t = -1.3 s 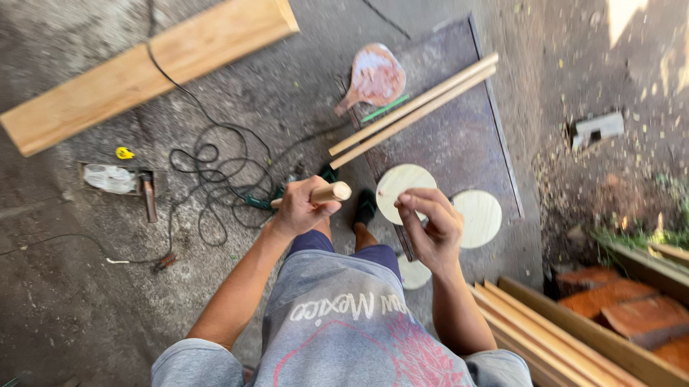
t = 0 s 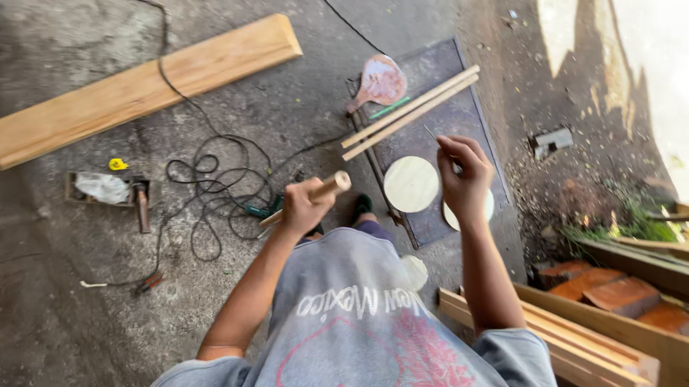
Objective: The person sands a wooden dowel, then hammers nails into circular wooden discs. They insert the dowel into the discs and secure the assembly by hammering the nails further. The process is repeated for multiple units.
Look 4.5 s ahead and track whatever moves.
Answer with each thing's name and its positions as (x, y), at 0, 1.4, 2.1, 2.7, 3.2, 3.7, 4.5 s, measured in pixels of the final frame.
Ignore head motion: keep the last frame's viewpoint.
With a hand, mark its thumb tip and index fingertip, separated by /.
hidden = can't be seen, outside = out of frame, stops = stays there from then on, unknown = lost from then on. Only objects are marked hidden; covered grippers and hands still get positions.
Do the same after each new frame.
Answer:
round wooden dowel: (309, 199) (341, 118) (342, 193) (347, 206) (345, 211) (344, 217) (348, 216)
thin metal knife blade: (441, 147) (405, 65) (413, 187) (432, 212) (432, 205) (403, 227) (419, 223)
left hand: (332, 189)/(322, 198) (362, 108)/(354, 111) (375, 193)/(363, 197) (377, 204)/(359, 213) (376, 208)/(359, 220) (372, 206)/(358, 220) (363, 227)/(361, 206)
right hand: (442, 152)/(442, 140) (406, 66)/(402, 60) (402, 195)/(394, 186) (419, 216)/(411, 215) (406, 215)/(393, 211) (394, 239)/(384, 236) (408, 231)/(402, 222)

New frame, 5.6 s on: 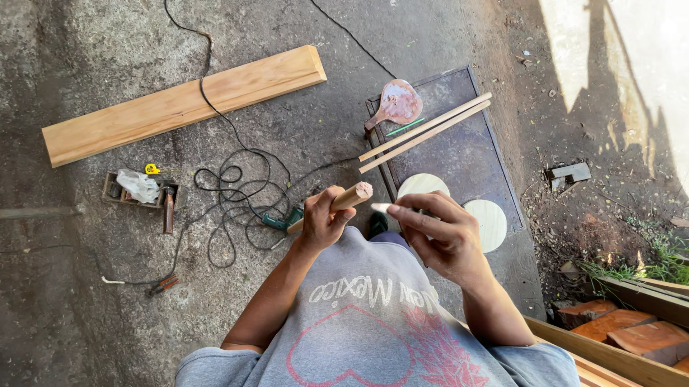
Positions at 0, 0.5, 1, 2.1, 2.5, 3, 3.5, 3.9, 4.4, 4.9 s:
thin metal knife blade: (407, 212) (412, 195) (427, 181) (433, 181) (468, 167) (440, 185) (439, 163) (420, 146) (392, 136) (432, 138)
left hand: (354, 209)/(346, 197) (358, 207)/(347, 197) (359, 198)/(345, 192) (360, 194)/(343, 192) (359, 192)/(342, 190) (356, 189)/(341, 188) (355, 204)/(347, 196) (349, 238)/(341, 225) (357, 242)/(345, 226) (360, 217)/(343, 209)
right hand: (402, 227)/(389, 207) (397, 212)/(385, 195) (404, 205)/(397, 187) (388, 213)/(386, 192) (408, 209)/(407, 187) (379, 228)/(370, 203) (390, 209)/(384, 193) (424, 216)/(411, 207) (413, 223)/(391, 216) (421, 207)/(412, 193)

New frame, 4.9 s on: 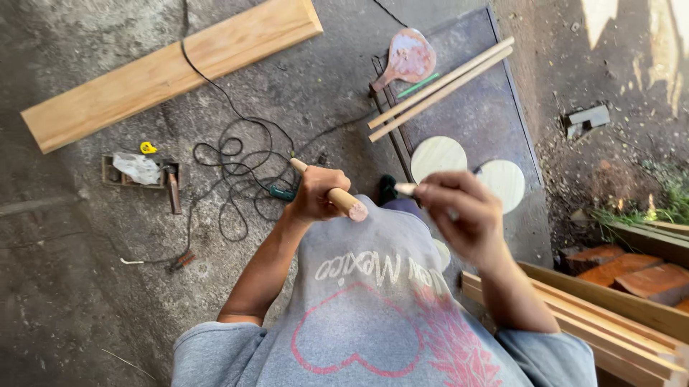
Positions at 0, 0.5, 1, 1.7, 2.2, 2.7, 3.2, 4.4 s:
round wooden dowel: (323, 186) (333, 174) (342, 169) (327, 174) (370, 173) (506, 79) (491, 77) (401, 135)
thin metal knife blade: (433, 197) (448, 181) (451, 177) (490, 79) (485, 20) outside outside hidden
left hand: (356, 205)/(337, 194) (346, 192)/(346, 175) (348, 187)/(347, 170) (334, 195)/(325, 183) (351, 211)/(341, 200) (504, 101)/(494, 96) (393, 154)/(390, 152) (234, 272)/(222, 279)
right hand: (421, 197)/(411, 184) (405, 211)/(398, 194) (400, 216)/(390, 200) (463, 100)/(456, 93) (458, 50)/(454, 45) (432, 169)/(432, 151) (482, 95)/(474, 103) (321, 243)/(319, 223)

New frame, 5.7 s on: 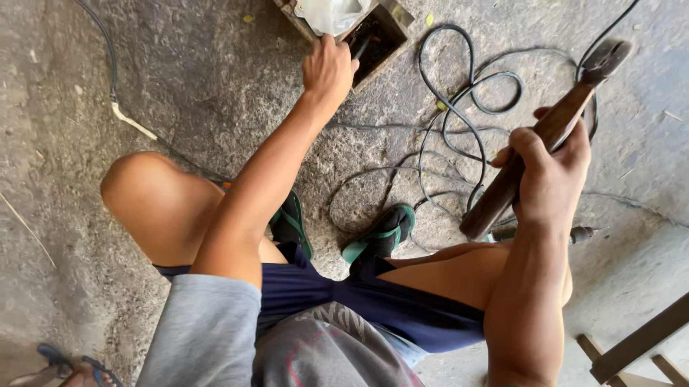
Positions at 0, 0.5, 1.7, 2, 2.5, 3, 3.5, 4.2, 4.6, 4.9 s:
wooden-handled claw hammer: (547, 138) (540, 155) (536, 145) (537, 143) (537, 141) (542, 140) (535, 147) (534, 149) (532, 146) (533, 143)
slim dark metal tool: (358, 48) (321, 15) outside stops
left hand: (354, 61)/(341, 51) (304, 46)/(290, 43) (371, 27)/(371, 30) (363, 45)/(364, 49) (361, 55)/(364, 57) (358, 50)/(365, 53) (359, 54)/(353, 52) (375, 33)/(372, 34) (374, 24)/(370, 32) (370, 35)/(372, 35)
right hand: (521, 134)/(543, 114) (521, 139)/(538, 124) (512, 131)/(531, 115) (510, 134)/(530, 118) (510, 129)/(531, 113) (513, 131)/(533, 115) (507, 136)/(525, 121) (506, 136)/(524, 120) (508, 135)/(525, 119) (509, 131)/(526, 115)

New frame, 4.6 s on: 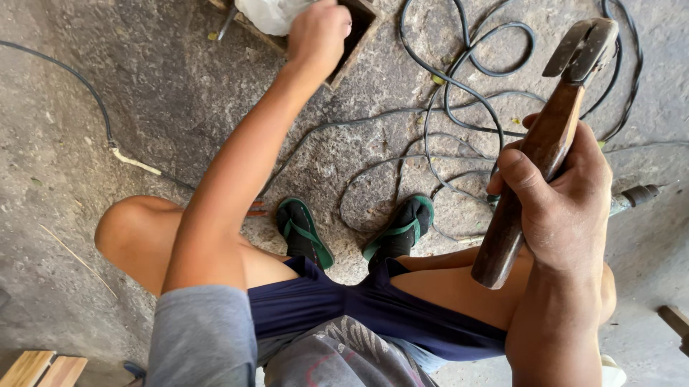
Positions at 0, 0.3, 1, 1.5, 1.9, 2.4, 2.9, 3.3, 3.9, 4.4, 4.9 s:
wooden-handled claw hammer: (544, 151) (543, 146) (542, 153) (539, 156) (540, 161) (559, 162) (552, 164) (548, 159) (559, 158) (556, 156) (438, 94)
small bunch of nails: (331, 47) (335, 44) hidden hidden hidden hidden hidden hidden (341, 44) (337, 38) (344, 84)
left hand: (344, 25)/(340, 34) (336, 42)/(338, 41) (322, 49)/(328, 37) (323, 48)/(332, 53) (347, 42)/(352, 22) (318, 49)/(310, 42) (338, 33)/(339, 34) (338, 26)/(335, 31) (338, 45)/(346, 45) (340, 45)/(342, 48) (352, 87)/(348, 82)
right hand: (508, 155)/(529, 129) (508, 149)/(529, 123) (506, 154)/(527, 129) (502, 158)/(522, 141) (505, 162)/(525, 144) (521, 163)/(544, 142) (515, 166)/(538, 144) (511, 164)/(533, 142) (524, 162)/(546, 138) (516, 157)/(540, 133) (406, 104)/(426, 61)

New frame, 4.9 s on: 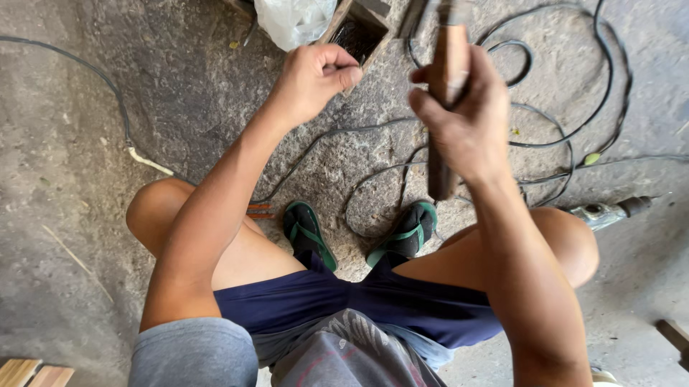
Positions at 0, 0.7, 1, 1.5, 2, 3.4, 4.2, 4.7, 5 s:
wooden-handled claw hammer: (448, 86) (425, 82) (436, 155) (512, 249) outside outside outside outside outside
small bunch of nails: (353, 71) (366, 88) (399, 138) (481, 224) (533, 323) hidden hidden hidden hidden
left hand: (361, 74)/(357, 69) (358, 93)/(359, 77) (395, 149)/(401, 134) (473, 215)/(476, 209) (535, 262)/(579, 310) outside (589, 301)/(585, 290) (618, 370)/(606, 358) outside
right hand: (416, 94)/(438, 52) (398, 70)/(416, 57) (415, 142)/(423, 127) (500, 231)/(508, 213) outside outside outside outside outside

